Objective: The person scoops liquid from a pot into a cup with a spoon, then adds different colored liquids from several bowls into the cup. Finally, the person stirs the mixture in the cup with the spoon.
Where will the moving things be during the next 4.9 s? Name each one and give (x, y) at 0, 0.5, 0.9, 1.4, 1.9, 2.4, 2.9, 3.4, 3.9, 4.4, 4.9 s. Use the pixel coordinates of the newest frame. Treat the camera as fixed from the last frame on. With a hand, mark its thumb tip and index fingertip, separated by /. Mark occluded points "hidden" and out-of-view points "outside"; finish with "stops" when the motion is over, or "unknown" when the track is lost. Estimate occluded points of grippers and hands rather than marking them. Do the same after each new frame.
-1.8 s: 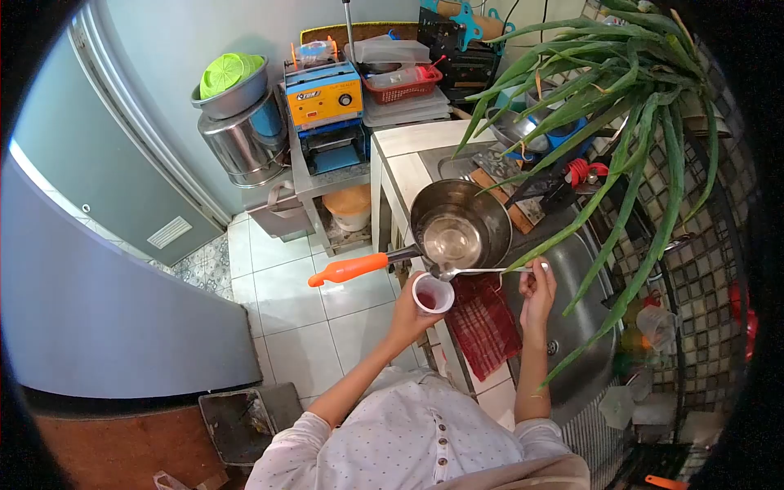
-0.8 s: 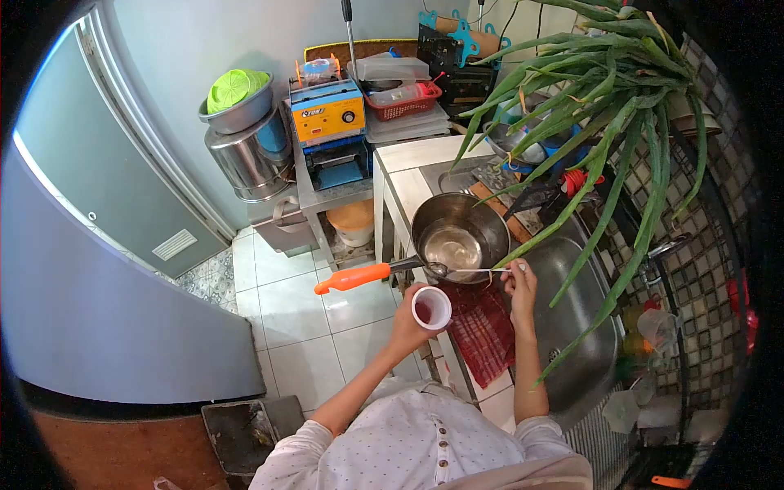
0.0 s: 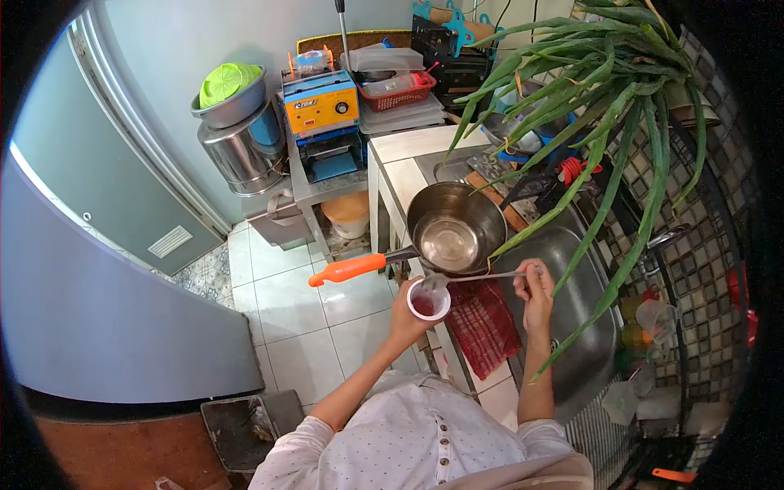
long metal spoon: (475, 278) (470, 264) (472, 259) (473, 283) (467, 291) (465, 292) (465, 289) (463, 287) (464, 292) stops
left hand: (443, 313)/(423, 280) (442, 318)/(427, 283) (439, 313)/(422, 276) (444, 310)/(419, 280) (442, 309)/(426, 284) (443, 308)/(419, 276) (439, 306)/(416, 271) stops
right hand: (532, 263)/(520, 271) (505, 253)/(497, 257) (524, 252)/(516, 254) (528, 259)/(518, 267) (519, 276)/(508, 287) (517, 282)/(508, 287) (516, 284)/(507, 288) (514, 282)/(505, 286) (515, 285)/(507, 288) (518, 289)/(505, 294) (525, 292)/(510, 297)

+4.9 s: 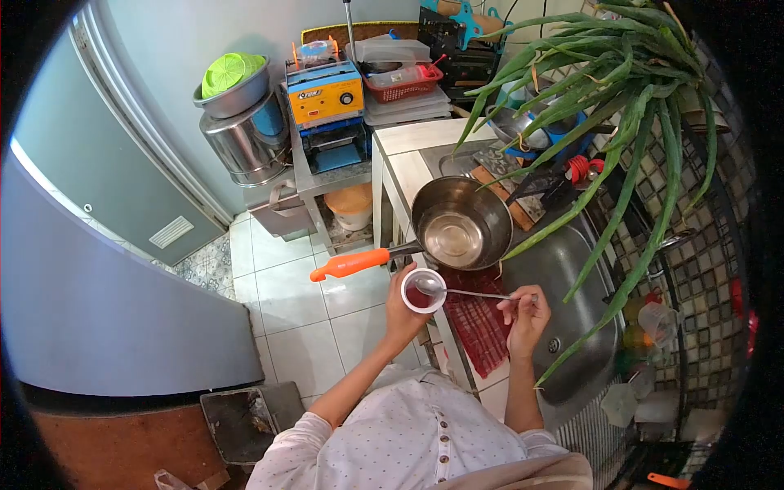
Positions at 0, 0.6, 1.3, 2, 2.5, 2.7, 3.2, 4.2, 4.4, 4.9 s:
long metal spoon: (470, 293) (465, 293) (466, 291) (468, 285) (469, 293) (466, 298) (461, 300) (467, 295) (487, 257) (470, 256)
right hand: (530, 292)/(515, 296) (521, 292)/(508, 294) (526, 296)/(510, 294) (526, 295)/(511, 293) (525, 301)/(512, 301) (521, 304)/(507, 303) (508, 311)/(497, 307) (527, 298)/(512, 301) (534, 275)/(524, 275) (515, 255)/(505, 259)

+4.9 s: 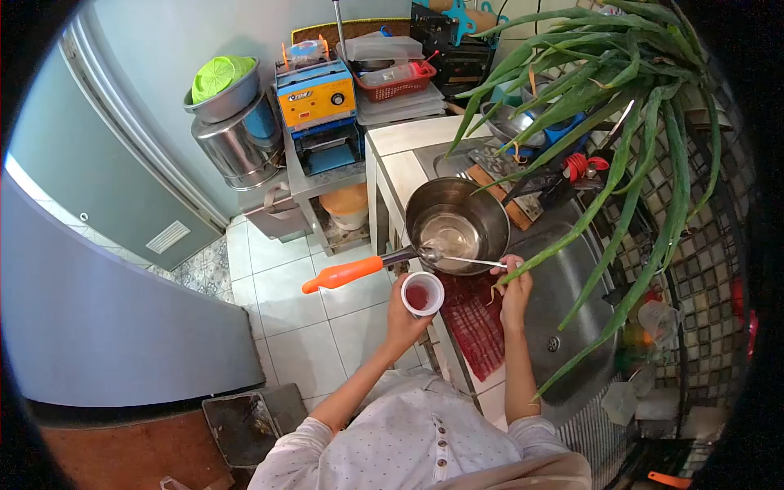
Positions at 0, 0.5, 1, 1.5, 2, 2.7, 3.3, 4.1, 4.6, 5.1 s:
long metal spoon: (466, 260) (477, 275) (489, 258) (467, 261) (479, 276) (479, 280) (477, 255) (475, 267) (482, 263) (466, 261)
right hand: (512, 258)/(502, 262) (537, 270)/(527, 272) (541, 266)/(526, 265) (517, 259)/(507, 262) (536, 270)/(525, 271) (541, 277)/(528, 277) (520, 260)/(512, 261) (534, 265)/(524, 264) (543, 264)/(530, 267) (507, 260)/(499, 262)

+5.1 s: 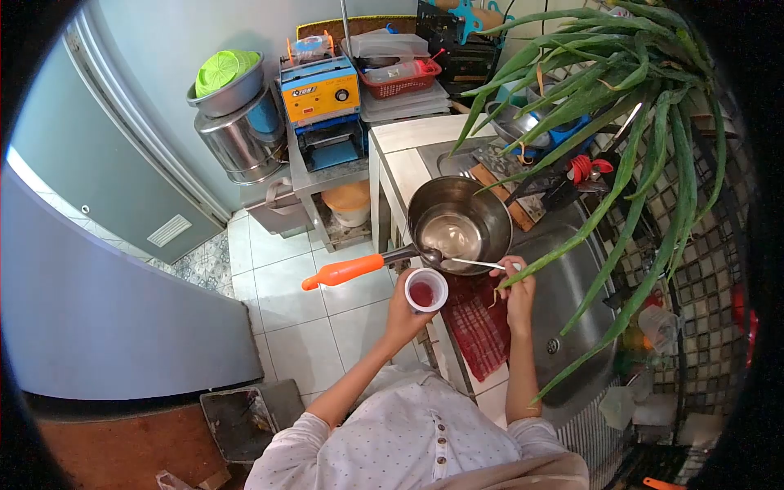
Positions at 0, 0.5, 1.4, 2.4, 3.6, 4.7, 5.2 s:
long metal spoon: (468, 261) (481, 274) (470, 256) (488, 261) (476, 274) (467, 257) (473, 259)
right hand: (509, 261)/(500, 263) (535, 265)/(525, 269) (518, 252)/(508, 254) (547, 257)/(533, 258) (536, 254)/(524, 260) (512, 251)/(502, 258) (530, 259)/(523, 263)

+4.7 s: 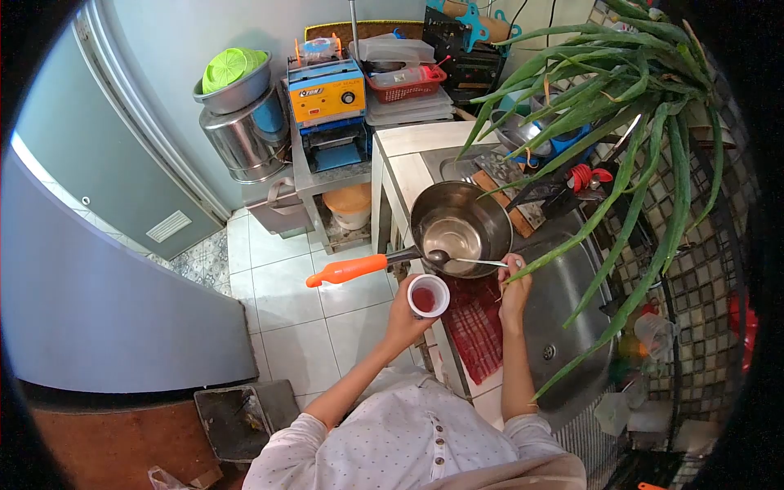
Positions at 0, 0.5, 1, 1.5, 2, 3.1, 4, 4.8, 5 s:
long metal spoon: (468, 261) (474, 263) (475, 284) (478, 291) (476, 286) (488, 258) (479, 277) (479, 257) (469, 264)
right hand: (512, 256)/(502, 262) (530, 263)/(523, 267) (533, 273)/(523, 277) (532, 275)/(525, 285) (530, 273)/(522, 286) (540, 258)/(526, 266) (542, 265)/(532, 271) (526, 257)/(512, 264) (518, 256)/(506, 264)

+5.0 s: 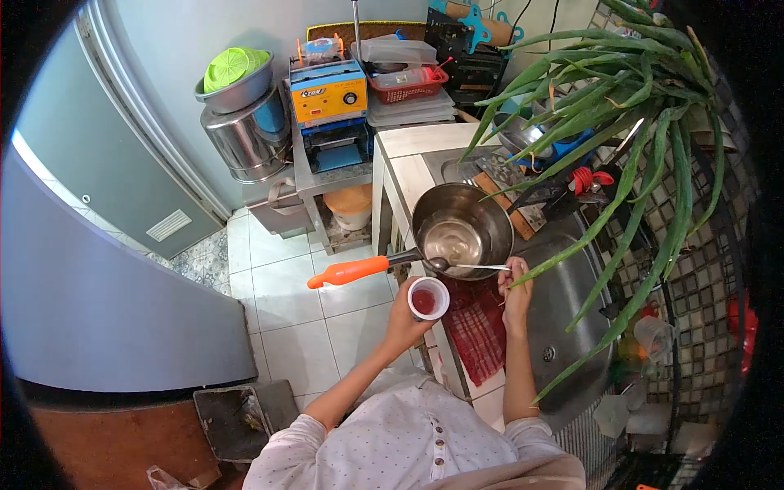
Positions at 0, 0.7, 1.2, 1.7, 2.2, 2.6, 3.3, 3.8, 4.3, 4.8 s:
long metal spoon: (470, 266) (479, 281) (496, 261) (471, 263) (482, 273) (491, 267) (475, 265) (479, 284) (473, 293) (473, 293)
right hand: (519, 259)/(507, 266) (541, 269)/(529, 278) (556, 268)/(543, 271) (525, 257)/(513, 266) (543, 266)/(532, 275) (554, 268)/(538, 274) (534, 259)/(524, 267) (542, 276)/(532, 285) (534, 284)/(522, 294) (535, 284)/(521, 294)

